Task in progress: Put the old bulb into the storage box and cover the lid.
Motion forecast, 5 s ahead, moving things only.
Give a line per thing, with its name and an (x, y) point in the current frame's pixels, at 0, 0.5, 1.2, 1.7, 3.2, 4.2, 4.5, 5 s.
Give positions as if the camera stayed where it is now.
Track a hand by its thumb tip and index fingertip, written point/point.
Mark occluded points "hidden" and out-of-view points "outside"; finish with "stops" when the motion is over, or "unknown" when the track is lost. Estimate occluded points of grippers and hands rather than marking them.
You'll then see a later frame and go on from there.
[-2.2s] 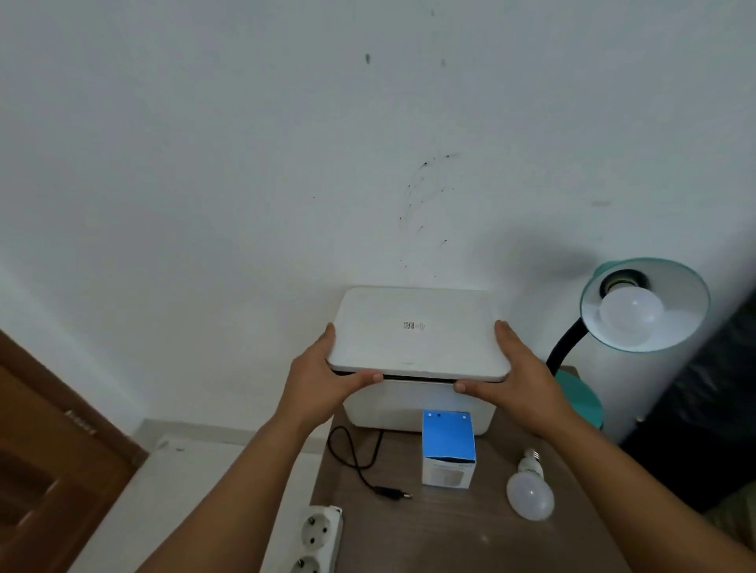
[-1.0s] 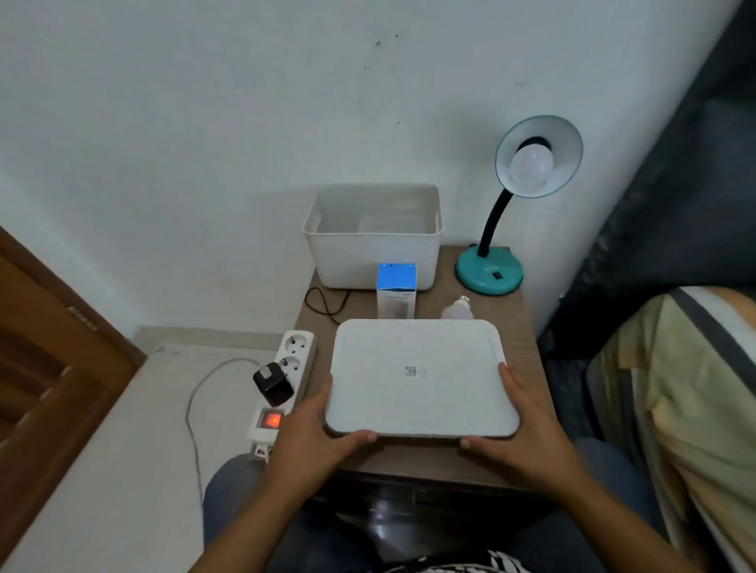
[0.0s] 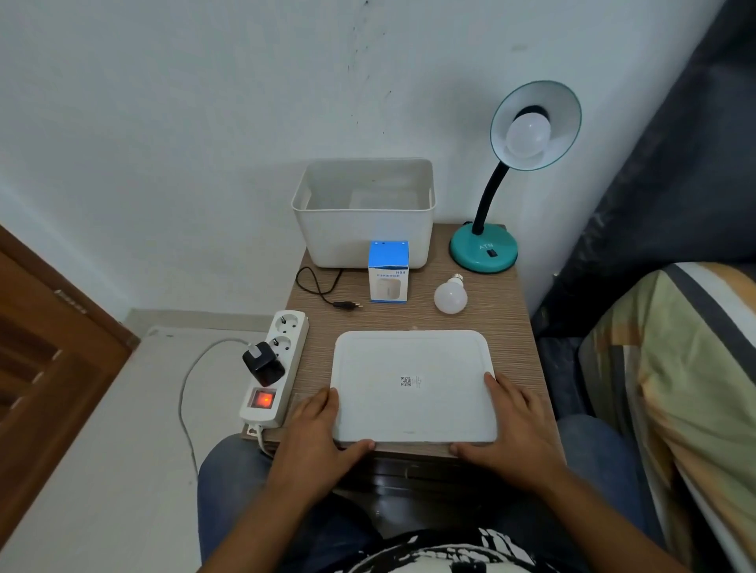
white rectangular storage box lid: (412, 385) (417, 393) (417, 393) (417, 393) (417, 393) (413, 387) (410, 361) (386, 231)
white light bulb: (450, 295) (450, 295) (448, 282) (416, 167) (400, 195) (400, 195) (400, 195) hidden
left hand: (372, 430)/(328, 374) (361, 316)/(330, 283) (333, 210)/(290, 190) (331, 210)/(289, 190) (352, 345)/(331, 310) (380, 441)/(330, 369) (371, 417)/(317, 344) (345, 271)/(298, 208)
right hand: (452, 442)/(489, 366) (452, 339)/(464, 302) (441, 301)/(448, 263) (412, 193)/(415, 150) (464, 334)/(473, 296) (459, 452)/(470, 376) (456, 426)/(474, 343) (425, 273)/(463, 200)

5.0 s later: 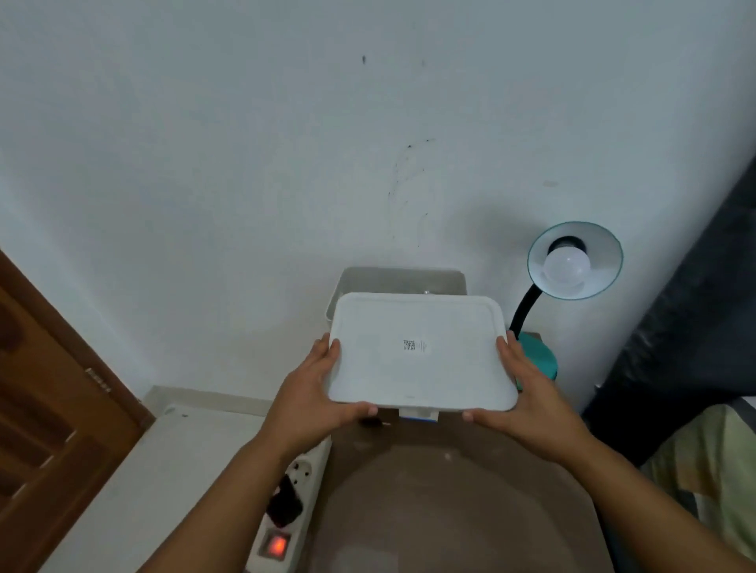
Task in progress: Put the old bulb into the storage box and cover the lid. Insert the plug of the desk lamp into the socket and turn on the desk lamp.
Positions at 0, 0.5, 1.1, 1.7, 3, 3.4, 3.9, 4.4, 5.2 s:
white rectangular storage box lid: (419, 351) (404, 300) stops
black lamp plug with cord: (371, 422) (371, 422) (371, 422) (371, 422) (369, 423) (347, 415) (307, 430) (306, 442) (308, 446)
left hand: (378, 405)/(333, 331) (366, 332)/(336, 283) (364, 327)/(336, 284) (354, 331)/(329, 292) (295, 472)/(307, 429) (295, 470)/(304, 429) (294, 470)/(305, 430) stops
right hand: (465, 416)/(503, 331) (434, 336)/(470, 279) (429, 330)/(463, 281) (433, 335)/(464, 284) (362, 422)/(361, 414) (341, 420)/(339, 404) (307, 433)/(298, 424) (307, 442)/(297, 437) (304, 441)/(303, 441)

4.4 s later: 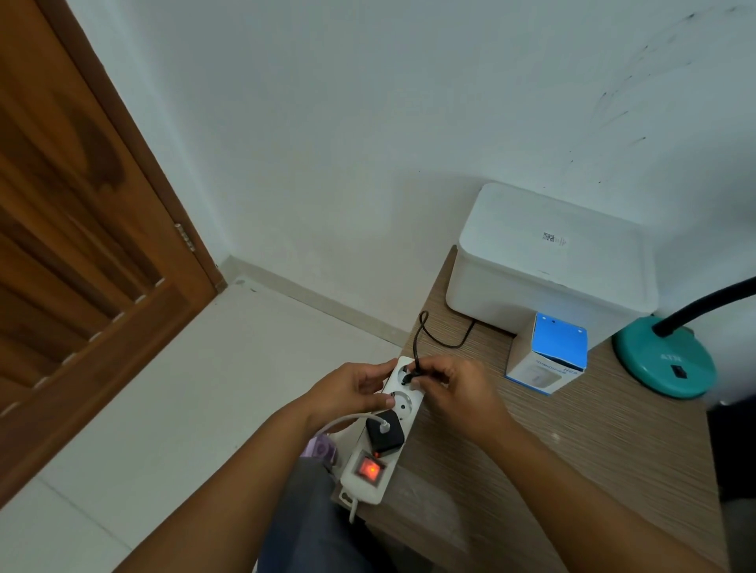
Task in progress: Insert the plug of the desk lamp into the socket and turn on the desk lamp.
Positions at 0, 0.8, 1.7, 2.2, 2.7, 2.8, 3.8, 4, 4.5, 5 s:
left hand: (394, 401)/(402, 363) (394, 401)/(402, 365) (394, 398)/(403, 360) (498, 374)/(490, 323) (661, 486)/(647, 389) (666, 496)/(658, 390) (663, 415)/(641, 347) (654, 423)/(639, 347) stops
right hand: (415, 377)/(404, 368) (411, 375)/(407, 373) (410, 376)/(403, 363) (527, 413)/(525, 376) (699, 471)/(739, 426) (712, 468)/(755, 426) (664, 406)/(692, 374) (662, 404)/(688, 374) (657, 402)/(684, 368) (655, 402)/(681, 366)

